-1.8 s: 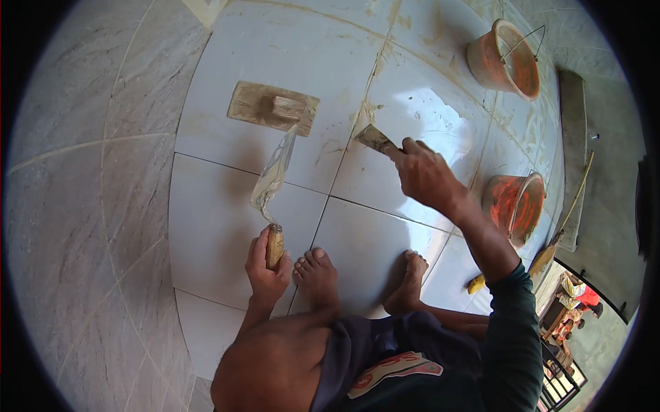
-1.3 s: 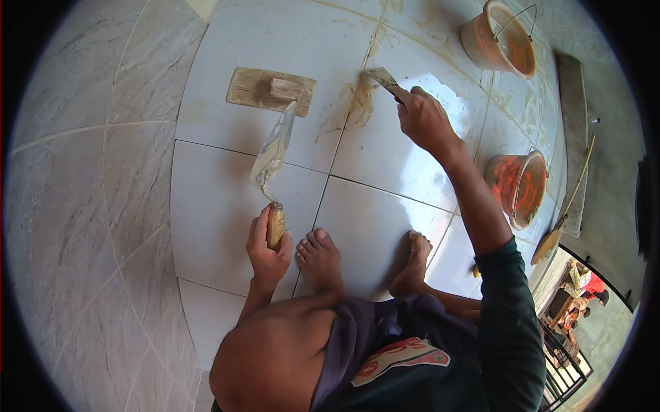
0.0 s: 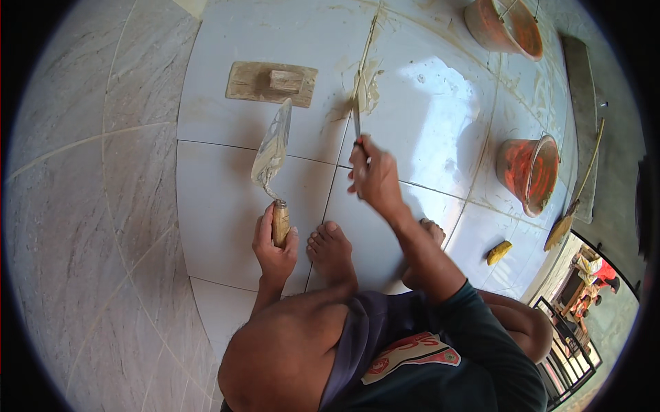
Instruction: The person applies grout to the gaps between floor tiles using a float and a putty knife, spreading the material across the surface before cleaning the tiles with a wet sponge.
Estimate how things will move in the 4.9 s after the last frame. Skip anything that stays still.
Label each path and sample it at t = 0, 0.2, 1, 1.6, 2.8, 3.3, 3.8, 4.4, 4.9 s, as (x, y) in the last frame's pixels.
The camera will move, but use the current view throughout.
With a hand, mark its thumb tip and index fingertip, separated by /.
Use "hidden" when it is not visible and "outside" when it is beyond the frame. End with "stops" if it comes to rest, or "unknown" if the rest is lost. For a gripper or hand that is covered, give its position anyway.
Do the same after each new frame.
putty knife with black and red handle: (358, 124) (350, 170) (377, 109) (356, 150) (304, 165) (322, 206) (446, 182) (458, 173) (458, 173)
pointed trowel with wooden handle: (270, 158) (275, 155) (279, 159) (263, 166) (226, 269) (246, 291) (316, 236) (488, 44) (373, 129)
left hand: (292, 229)/(275, 203) (295, 228)/(278, 202) (298, 236)/(282, 210) (286, 241)/(268, 215) (268, 312)/(246, 301) (283, 332)/(262, 322) (343, 308)/(323, 280) (434, 210)/(420, 150) (271, 101)/(278, 70)
right hand: (358, 150)/(353, 150) (355, 190)/(354, 184) (404, 134)/(393, 121) (371, 184)/(366, 164) (266, 173)/(281, 175) (281, 219)/(291, 219) (471, 202)/(473, 191) (504, 77)/(501, 87) (419, 145)/(425, 148)

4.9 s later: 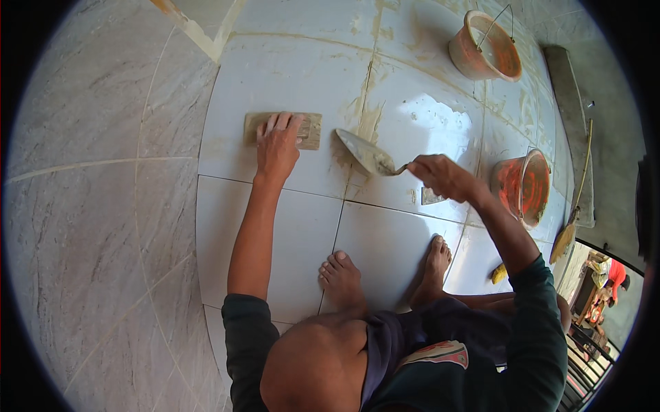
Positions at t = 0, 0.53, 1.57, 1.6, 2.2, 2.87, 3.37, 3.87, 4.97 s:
pointed trowel with wooden handle: (374, 159) (376, 171) (411, 144) (410, 143) (346, 193) (375, 115) (377, 95) (422, 83) (400, 106)
rectangular grout float: (283, 130) (296, 154) (285, 210) (283, 211) (252, 214) (258, 203) (269, 181) (287, 174) (268, 219)
left hand: (296, 139)/(300, 114) (282, 133)/(293, 131) (284, 186)/(299, 179) (280, 187)/(295, 180) (262, 198)/(265, 189) (273, 184)/(273, 177) (285, 160)/(286, 157) (298, 146)/(293, 144) (265, 207)/(262, 201)
right hand: (410, 167)/(416, 170) (412, 192)/(419, 198) (421, 172)/(415, 183) (426, 167)/(418, 181) (355, 224)/(346, 235) (377, 140)/(365, 148) (389, 116)/(378, 123) (419, 114)/(422, 110) (405, 131)/(405, 134)

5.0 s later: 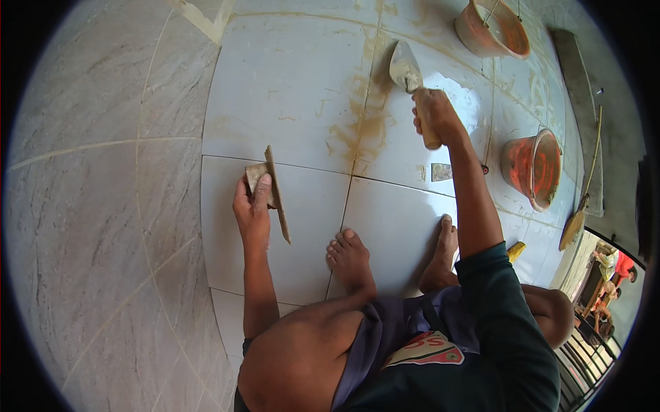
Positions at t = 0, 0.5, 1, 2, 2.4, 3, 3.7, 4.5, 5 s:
pointed trowel with wooden handle: (406, 73) (354, 80) (352, 206) (450, 123) (487, 29) outside outside outside outside
rectangular grout float: (273, 192) (271, 187) (282, 184) (294, 170) (287, 121) (279, 92) (272, 86) stops
left hand: (269, 173)/(266, 168) (263, 175)/(262, 170) (291, 165)/(287, 162) (320, 135)/(307, 132) (327, 68)/(298, 60) (326, 12)/(300, 5) outside outside outside
right hand: (413, 98)/(413, 102) (372, 110)/(365, 119) (376, 229)/(371, 240) (474, 160)/(474, 162) (491, 39)/(486, 49) outside outside outside outside

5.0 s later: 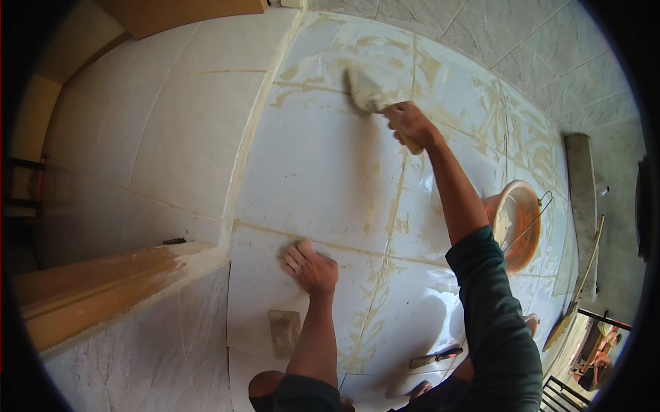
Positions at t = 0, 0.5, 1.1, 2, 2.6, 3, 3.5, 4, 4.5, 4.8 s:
pointed trowel with wooden handle: (367, 96) (358, 50) (308, 71) (385, 278) (386, 363) (371, 370) (377, 390) stops
rectangular grout float: (285, 334) (285, 334) (285, 334) (285, 334) (301, 359) (349, 377) (367, 373) (372, 354) (373, 340) (341, 332)
left hand: (316, 258)/(306, 245) (298, 244)/(286, 230) (290, 254)/(280, 242) (315, 330)/(299, 325) outside/(309, 411) outside outside outside outside/(261, 411) (269, 411)/(259, 406)
right hand: (391, 107)/(393, 116) (357, 47)/(362, 55) (297, 78)/(307, 82) (389, 378)/(394, 374) outside outside outside outside/(369, 411) (348, 394)/(355, 390) (325, 385)/(337, 378)

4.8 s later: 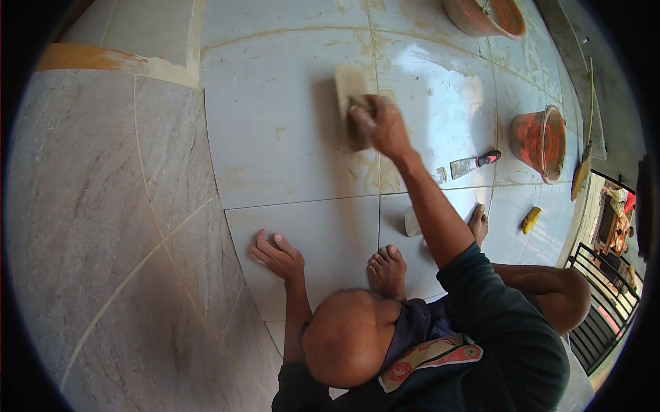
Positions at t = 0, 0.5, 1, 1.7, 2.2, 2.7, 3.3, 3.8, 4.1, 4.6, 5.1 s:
pointed trowel with wooden handle: (414, 222) (414, 222) (414, 222) (414, 222) (414, 222) (414, 222) (414, 222) (473, 202) (471, 233) (431, 196) (466, 233)
rectangular grout float: (355, 107) (403, 63) (354, 129) (377, 164) (345, 207) (391, 163) (372, 205) (402, 193) (425, 220) (388, 271) (407, 277)
left hand: (276, 233)/(260, 231) (272, 231)/(254, 230) (280, 238)/(263, 237) (300, 252)/(281, 251) (315, 265)/(295, 265) (348, 271)/(327, 274) (428, 268)/(425, 244) (468, 231)/(465, 206) (482, 246)/(480, 228) (467, 310)/(465, 291) (505, 323)/(503, 305)
right hand: (356, 100)/(369, 93) (383, 62)/(391, 65) (349, 154)/(365, 147) (376, 199)/(392, 193) (384, 243)/(393, 231) (432, 219)/(440, 214) (484, 255)/(491, 243) (522, 260)/(524, 252) (535, 274)/(538, 265) (514, 265)/(512, 259) (549, 277)/(547, 277)

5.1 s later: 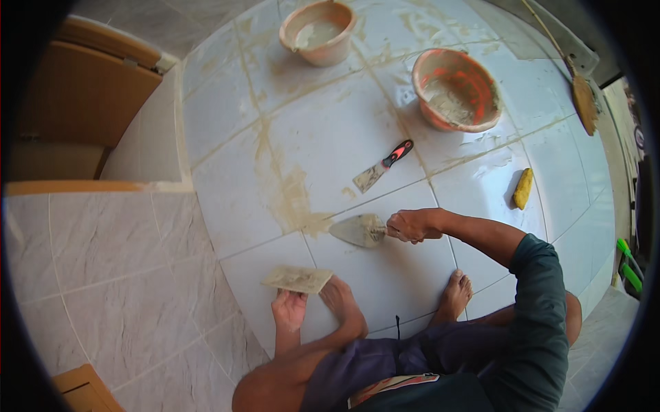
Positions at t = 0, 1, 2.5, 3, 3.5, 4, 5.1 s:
pointed trowel with wooden handle: (363, 231) (518, 182) (602, 139) (620, 203) (433, 175) (427, 44) outside
rectangular grout float: (298, 279) (311, 196) (585, 115) (574, 149) (385, 145) (266, 112) outside
bright orange bucket with grout: (456, 91) (456, 91) (555, 140) (569, 182) (569, 182) (569, 182) hidden
left hand: (282, 288)/(284, 271) (288, 203)/(294, 177) (587, 101)/(584, 104) (579, 143)/(575, 149) (382, 131)/(384, 133) (252, 109)/(264, 102) outside
right hand: (392, 232)/(400, 234) (532, 214)/(537, 219) (612, 135)/(603, 137) (611, 201)/(608, 206) (454, 196)/(460, 185) (394, 30)/(409, 41) outside

